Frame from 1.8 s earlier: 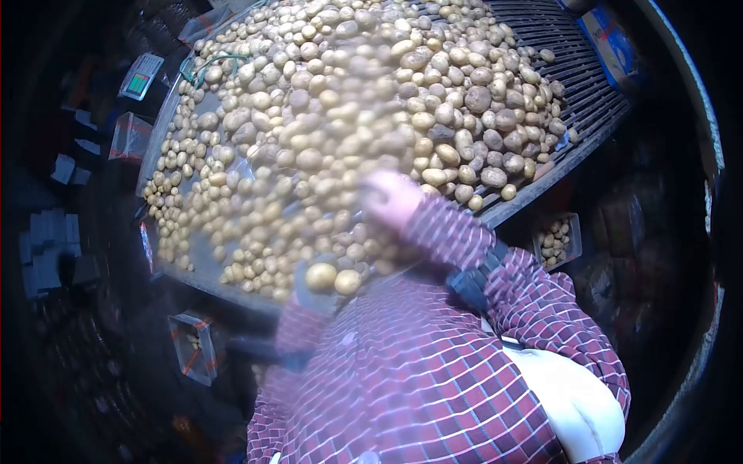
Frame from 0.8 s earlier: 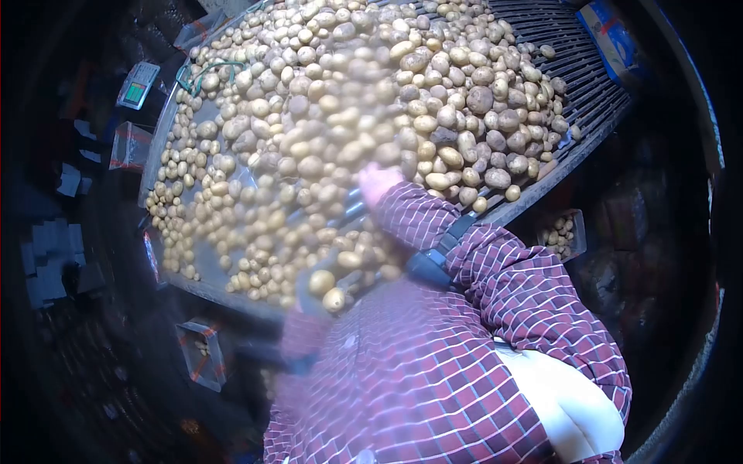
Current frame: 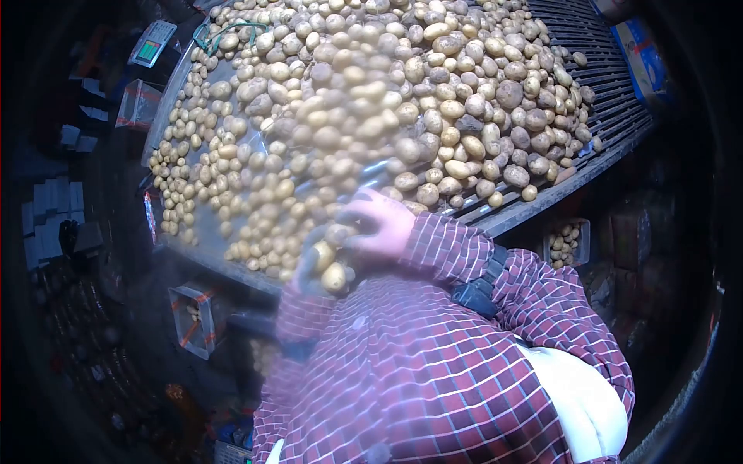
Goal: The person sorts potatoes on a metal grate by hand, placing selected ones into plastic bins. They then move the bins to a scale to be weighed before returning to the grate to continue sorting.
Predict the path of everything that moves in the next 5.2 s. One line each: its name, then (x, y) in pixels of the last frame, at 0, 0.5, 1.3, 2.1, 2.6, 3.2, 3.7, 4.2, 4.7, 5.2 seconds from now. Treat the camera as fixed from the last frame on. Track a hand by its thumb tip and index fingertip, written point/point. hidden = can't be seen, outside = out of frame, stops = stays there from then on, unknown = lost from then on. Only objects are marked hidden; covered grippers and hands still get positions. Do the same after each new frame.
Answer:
handful of yellow potatoes: (329, 266) (345, 268) (337, 255) (345, 255) (344, 251) (315, 263) (272, 294) (280, 364) (261, 356) hidden
small yellow potato: (341, 234) (357, 235) hidden hidden hidden hidden hidden hidden hidden hidden
handful of tan potatoes: hidden hidden hidden hidden hidden (415, 173) (378, 207) (266, 307) hidden hidden
left hand: (312, 246)/(329, 227) (329, 248)/(346, 227) (360, 256)/(350, 228) (309, 240)/(345, 227) (306, 231)/(349, 223) (285, 257)/(322, 241) (239, 293)/(265, 274) (266, 370)/(271, 358) (251, 359)/(258, 353) (345, 268)/(342, 247)
right hand: (347, 244)/(342, 219) (355, 256)/(347, 222) (566, 186)/(569, 180) (471, 144)/(480, 133) (436, 195)/(441, 176) (392, 168)/(385, 166) (389, 172)/(356, 183) (246, 291)/(250, 295) (295, 347)/(288, 335) (396, 277)/(391, 272)

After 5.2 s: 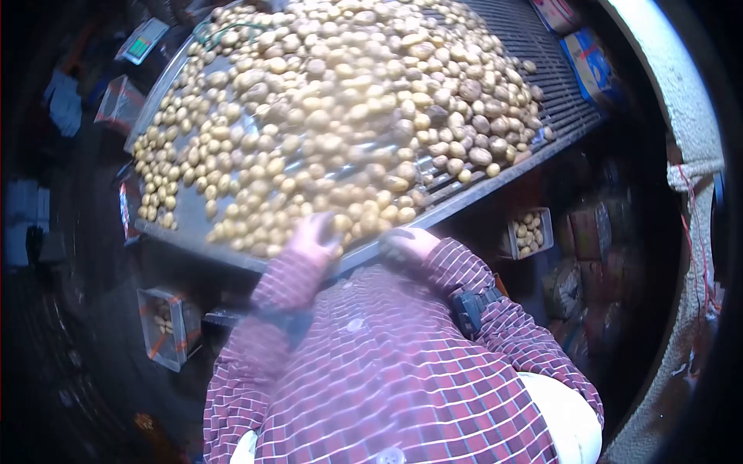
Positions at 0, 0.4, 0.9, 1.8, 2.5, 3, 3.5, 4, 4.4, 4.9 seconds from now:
handful of yellow potatoes: hidden hidden (332, 236) (341, 234) (340, 227) (323, 250) (319, 224) (243, 303) (246, 379) (243, 378)
handful of yellow potatoes: hidden hidden hidden hidden hidden (386, 125) (378, 125) (370, 124) (226, 316) (316, 255)
left hand: (339, 234)/(335, 213) (326, 225)/(326, 227) (339, 229)/(337, 207) (318, 218)/(333, 212) (328, 205)/(336, 198) (319, 233)/(325, 225) (309, 202)/(320, 193) (217, 305)/(227, 285) (228, 381)/(228, 370) (245, 396)/(243, 389)
right hand: (388, 246)/(382, 244) (382, 221)/(381, 213) (417, 185)/(405, 172) (352, 159)/(341, 143) (372, 111)/(368, 103) (381, 120)/(367, 114) (340, 131)/(335, 115) (362, 108)/(347, 118) (220, 322)/(218, 308) (298, 227)/(294, 231)

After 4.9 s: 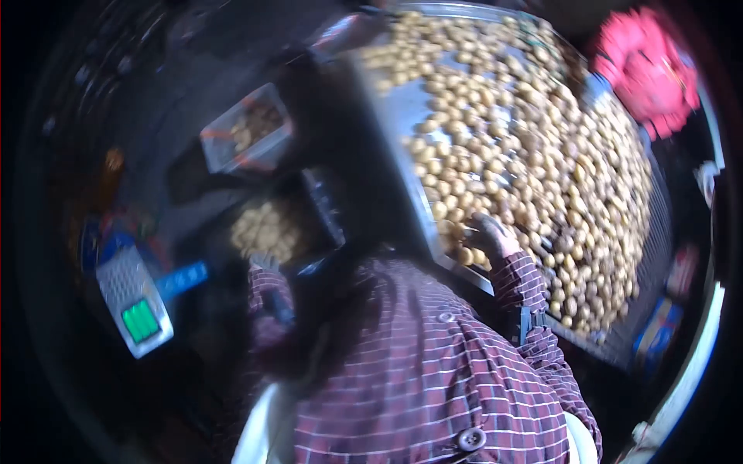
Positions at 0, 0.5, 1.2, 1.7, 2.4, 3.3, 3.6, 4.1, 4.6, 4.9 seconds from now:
handful of yellow potatoes: hidden hidden hidden (539, 266) (544, 262) (543, 250) (536, 247) (540, 244) (534, 249) (515, 250)
left hand: (252, 250)/(256, 244) (483, 203)/(488, 196) (523, 250)/(529, 238) (538, 284)/(549, 266) (553, 260)/(554, 253) (554, 236)/(553, 234) (547, 231)/(546, 225) (551, 238)/(549, 227) (545, 234)/(542, 225) (523, 230)/(525, 229)
right hand: (484, 220)/(470, 216) (528, 296)/(540, 288) (568, 285)/(576, 280) (568, 259)/(573, 253) (585, 215)/(587, 208) (582, 215)/(588, 210) (568, 220)/(575, 211) (563, 231)/(570, 216) (543, 250)/(544, 233) (529, 223)/(533, 205)

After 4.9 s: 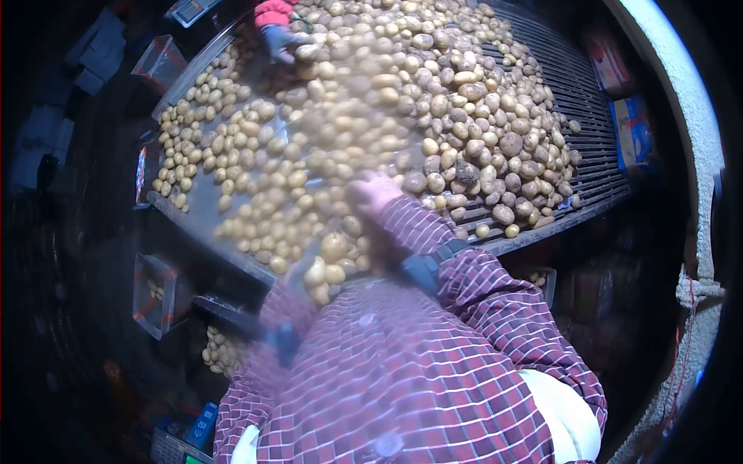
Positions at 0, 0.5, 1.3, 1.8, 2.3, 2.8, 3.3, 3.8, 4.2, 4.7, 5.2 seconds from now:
handful of yellow potatoes: (326, 270) (215, 331) hidden hidden hidden hidden hidden hidden hidden hidden hidden
handful of tan potatoes: hidden hidden hidden hidden hidden (321, 255) (318, 258) (299, 262) (267, 255) hidden hidden
left hand: (313, 251)/(331, 235) (193, 318)/(203, 307) (303, 243)/(306, 226) (328, 227)/(327, 211) (318, 228)/(319, 212) (304, 221)/(336, 227) (325, 222)/(351, 224) (303, 246)/(322, 231) (268, 242)/(287, 238) (131, 289)/(134, 286) (273, 164)/(268, 147)
right hand: (359, 204)/(350, 182) (359, 196)/(359, 186) (384, 252)/(384, 245) (431, 216)/(428, 208) (397, 165)/(398, 156) (419, 166)/(424, 152) (367, 203)/(362, 184) (352, 172)/(360, 160) (284, 255)/(271, 219) (369, 235)/(372, 218) (374, 238)/(377, 220)

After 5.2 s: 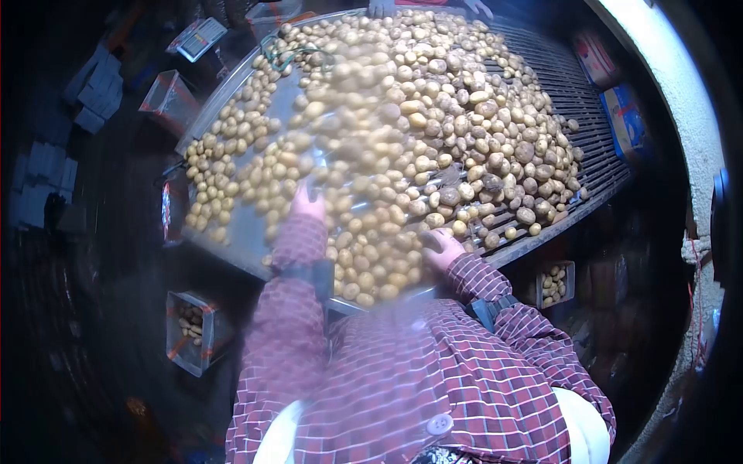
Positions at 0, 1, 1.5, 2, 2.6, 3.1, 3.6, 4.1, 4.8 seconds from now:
handful of yellow potatoes: hidden hidden hidden (362, 209) (360, 214) (369, 209) (374, 228) (284, 324) hidden
handful of yellow potatoes: hidden hidden hidden hidden hidden (295, 191) (271, 282) (262, 374) hidden
left hand: (320, 192)/(312, 176) (279, 183)/(278, 177) (298, 173)/(288, 156) (304, 187)/(297, 177) (313, 155)/(313, 136) (296, 190)/(302, 179) (267, 286)/(269, 270) (250, 381)/(249, 372) (199, 300)/(196, 290)
right hand: (424, 251)/(423, 235) (344, 201)/(337, 193) (369, 220)/(353, 206) (362, 211)/(353, 204) (360, 217)/(352, 210) (365, 196)/(350, 197) (379, 205)/(362, 211) (288, 328)/(272, 321) (392, 302)/(378, 293)

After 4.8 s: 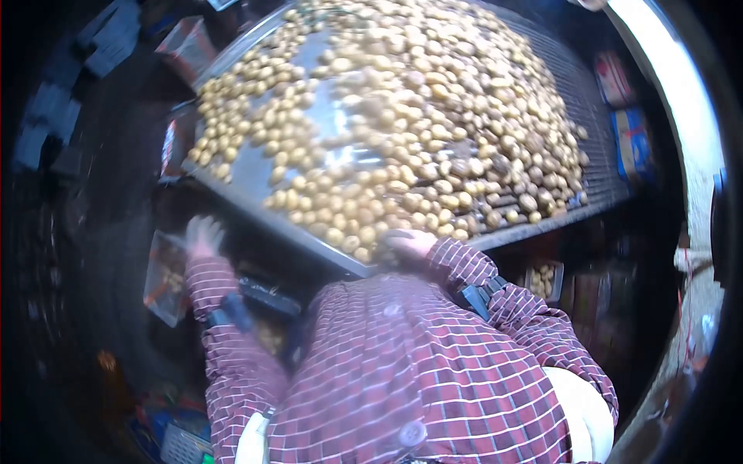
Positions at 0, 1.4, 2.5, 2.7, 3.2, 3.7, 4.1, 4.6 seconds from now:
handful of tan potatoes: hidden hidden (337, 198) (358, 227) (321, 264) (252, 313) hidden hidden
left hand: (203, 226)/(200, 218) (322, 189)/(305, 166) (341, 180)/(347, 182) (360, 198)/(366, 198) (303, 250)/(321, 243) (254, 302)/(242, 294) (346, 228)/(336, 196) (301, 186)/(296, 156)
right hand: (397, 250)/(385, 240) (430, 179)/(428, 175) (410, 195)/(399, 185) (389, 211)/(374, 193) (366, 234)/(356, 222) (398, 207)/(396, 196) (452, 231)/(458, 214) (393, 225)/(385, 201)

